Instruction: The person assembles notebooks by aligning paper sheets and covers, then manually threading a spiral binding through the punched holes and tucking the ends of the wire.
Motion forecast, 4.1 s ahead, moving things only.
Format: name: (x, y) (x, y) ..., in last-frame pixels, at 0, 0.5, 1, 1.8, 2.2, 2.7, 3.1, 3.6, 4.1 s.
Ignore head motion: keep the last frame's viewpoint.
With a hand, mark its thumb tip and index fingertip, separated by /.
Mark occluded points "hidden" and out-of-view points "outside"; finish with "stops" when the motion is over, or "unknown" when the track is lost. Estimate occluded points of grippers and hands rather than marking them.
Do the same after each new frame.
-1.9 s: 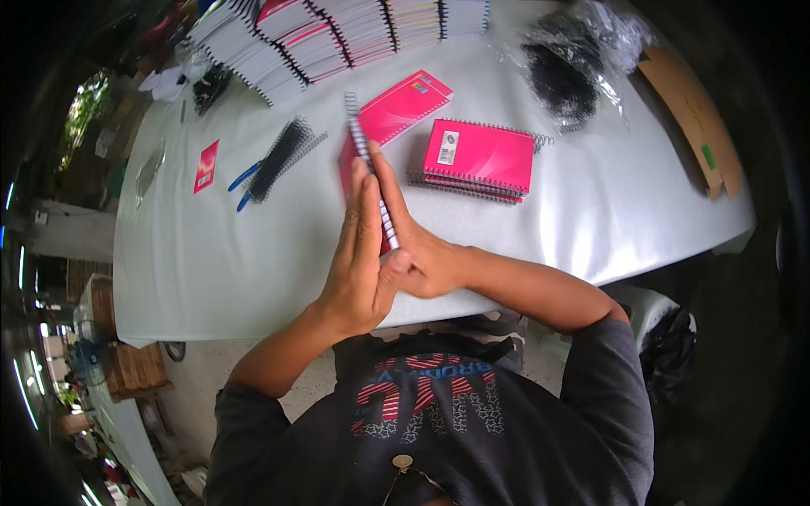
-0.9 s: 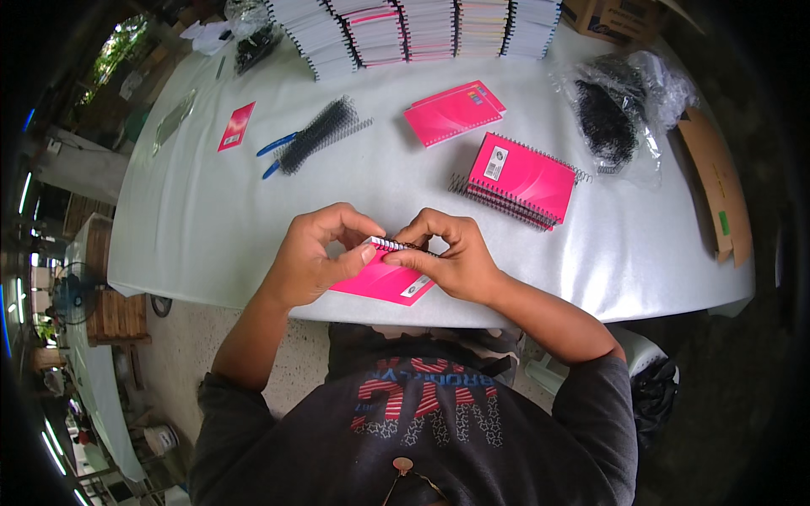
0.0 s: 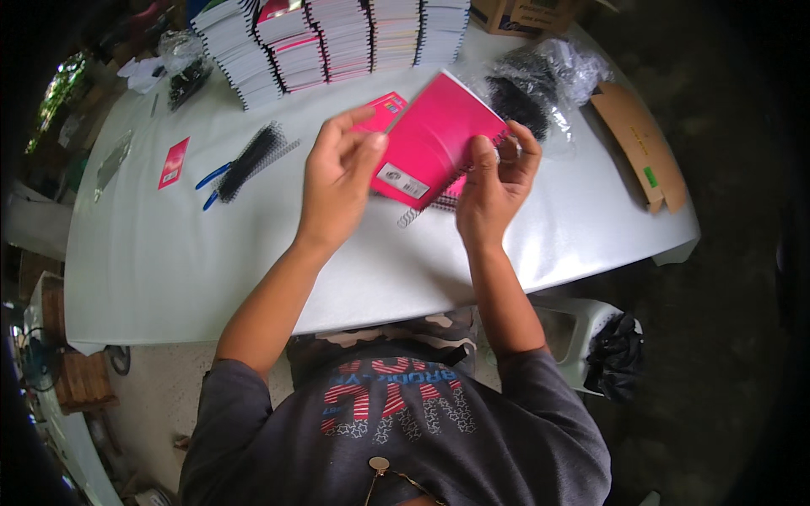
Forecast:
pink spiral-bound notebook: (437, 139) (440, 159) stops
block of punched white sheets: (386, 119) (386, 119) (363, 123) (288, 208) (309, 216) (325, 202) (321, 203) (326, 197) (328, 196)
pink punched notebook cover: (382, 113) (382, 113) (361, 118) (288, 212) (307, 221) (323, 207) (318, 209) (323, 202) (326, 201)
black spiral binding coil: hidden hidden hidden hidden hidden (234, 158) (190, 142) (241, 193) (303, 248)
left hand: (384, 140)/(370, 109) (399, 149)/(390, 140) (372, 134)/(370, 118) (257, 218)/(245, 186) (270, 219)/(270, 199) (231, 180)/(220, 175) (197, 172)/(185, 161) (293, 235)/(276, 207) (274, 227)/(260, 210)
right hand: (479, 140)/(510, 121) (464, 189)/(487, 160) (468, 198)/(501, 171) (344, 224)/(329, 205) (332, 230)/(313, 204) (344, 220)/(325, 200) (344, 217)/(326, 199) (342, 212)/(329, 192) (345, 211)/(329, 191)

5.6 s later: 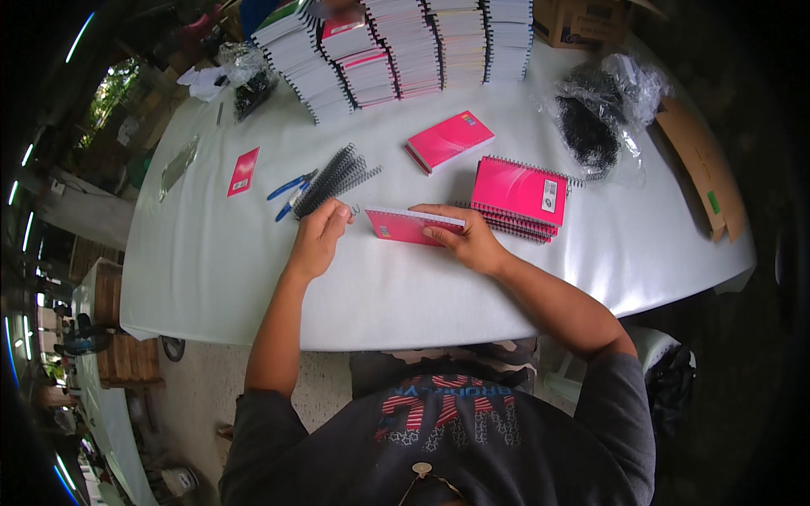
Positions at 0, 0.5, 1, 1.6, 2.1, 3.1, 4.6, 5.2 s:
pink punched notebook cover: (410, 229) (409, 231) (410, 230) (411, 230) (373, 191) (363, 203) stops
black spiral binding coil: (339, 218) (328, 245) (326, 240) (328, 242) (320, 239) (321, 222) (308, 254) (308, 254)
left hand: (343, 207)/(346, 221) (353, 204)/(352, 233) (353, 213)/(354, 229) (361, 211)/(363, 222) (326, 193)/(329, 198) (335, 202)/(317, 193) (399, 232)/(384, 212) (426, 270)/(416, 263)

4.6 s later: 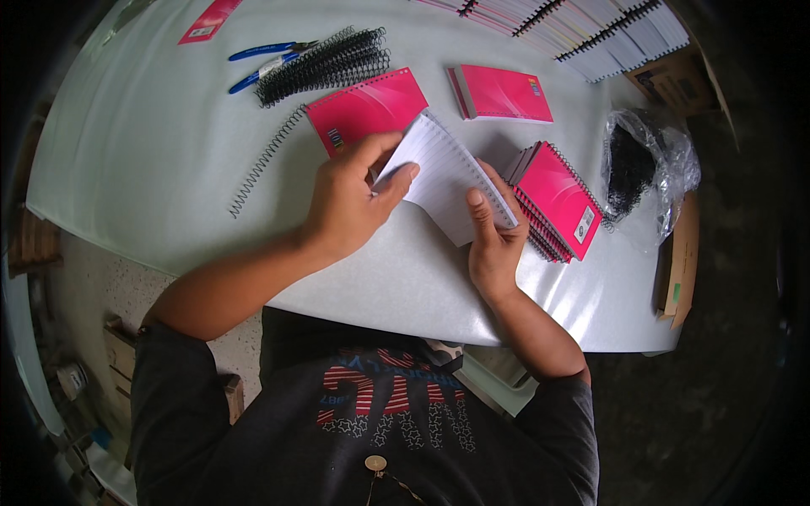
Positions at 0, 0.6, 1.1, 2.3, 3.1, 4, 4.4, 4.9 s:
block of punched white sheets: (445, 177) (448, 181) (451, 188) stops
left hand: (409, 176)/(404, 141) (426, 240)/(429, 237) (437, 216)/(426, 186) (438, 220)/(430, 178) (415, 186)/(418, 153) (431, 212)/(449, 149) (440, 219)/(443, 145) (442, 227)/(446, 147)

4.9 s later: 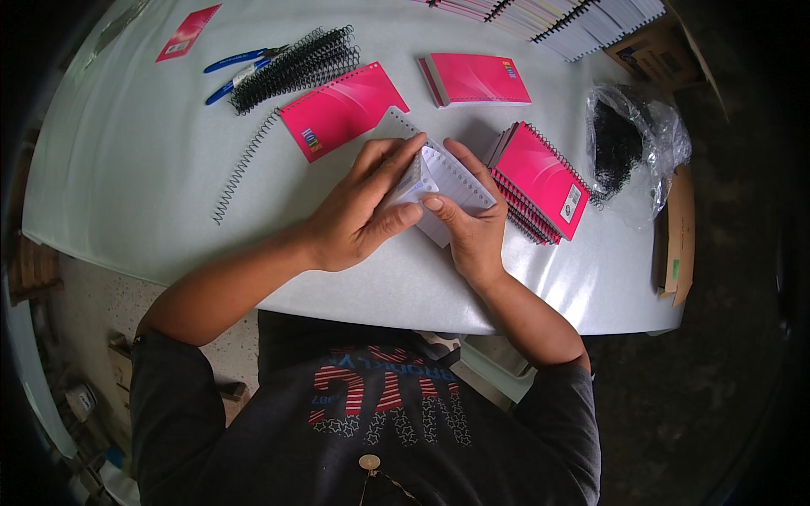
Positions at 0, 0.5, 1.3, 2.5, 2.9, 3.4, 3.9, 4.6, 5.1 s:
left hand: (418, 215)/(418, 136) (425, 215)/(419, 139) (415, 213)/(421, 140) (389, 175)/(398, 126) (382, 161)/(382, 141) (386, 173)/(379, 146) (397, 164)/(371, 154) (368, 161)/(378, 122) (370, 143)/(388, 134)

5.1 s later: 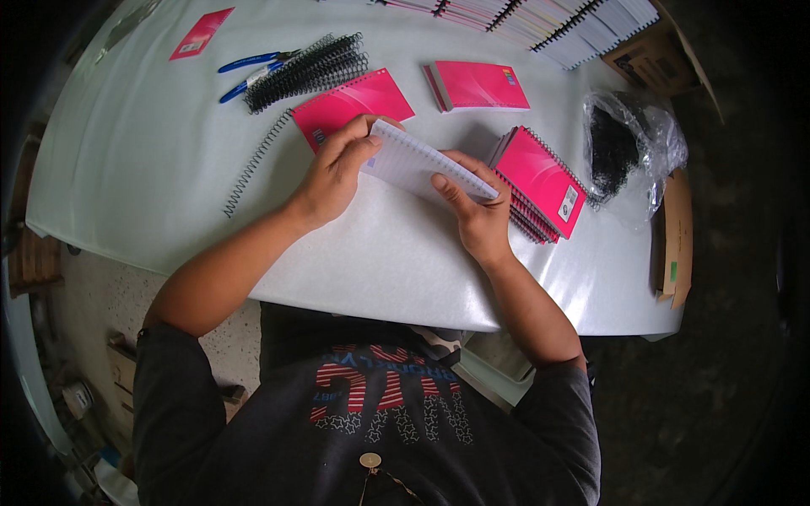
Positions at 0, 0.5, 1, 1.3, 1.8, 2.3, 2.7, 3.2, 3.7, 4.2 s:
block of punched white sheets: (424, 167) (422, 175) (446, 161) (447, 160) (448, 159) (429, 165) stops
pink punched notebook cover: (352, 108) (352, 108) (352, 108) (352, 108) (352, 108) (352, 108) (352, 108) (354, 108) (346, 127) (367, 117)
black spiral binding coil: (254, 161) (254, 161) (254, 161) (254, 161) (254, 161) (254, 161) (254, 161) (253, 123) (279, 125) (287, 123)
left hand: (378, 144)/(395, 135) (384, 140)/(396, 130) (396, 164)/(400, 114) (407, 183)/(410, 115) (411, 197)/(429, 128) (378, 130)/(380, 102) (364, 119)/(374, 109) (265, 128)/(253, 122) (282, 123)/(269, 126) (314, 118)/(311, 134)
right hand: (434, 180)/(438, 156) (446, 173)/(442, 152) (465, 165)/(468, 144) (465, 164)/(467, 143) (468, 164)/(470, 144) (443, 178)/(442, 155) (439, 176)/(439, 152) stops

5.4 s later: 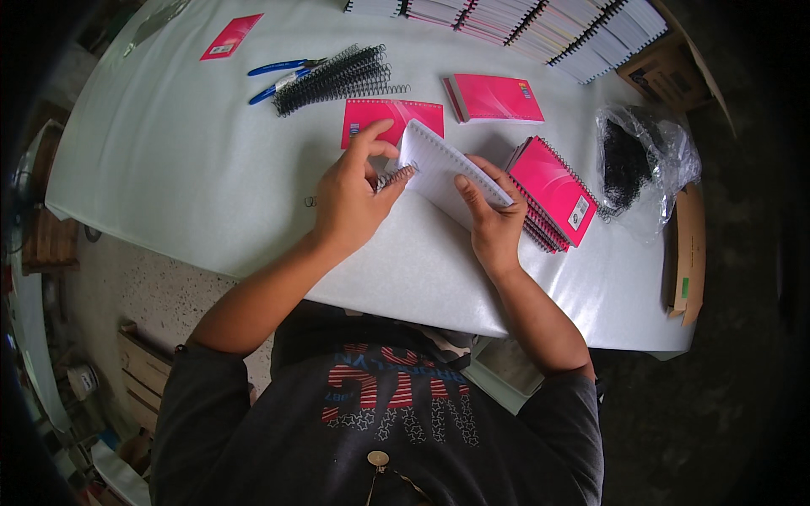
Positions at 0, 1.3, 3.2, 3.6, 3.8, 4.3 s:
left hand: (405, 171)/(398, 133) (409, 188)/(402, 173) (402, 177)/(396, 163) (412, 172)/(397, 153) (409, 183)/(402, 164) (404, 169)/(395, 135)

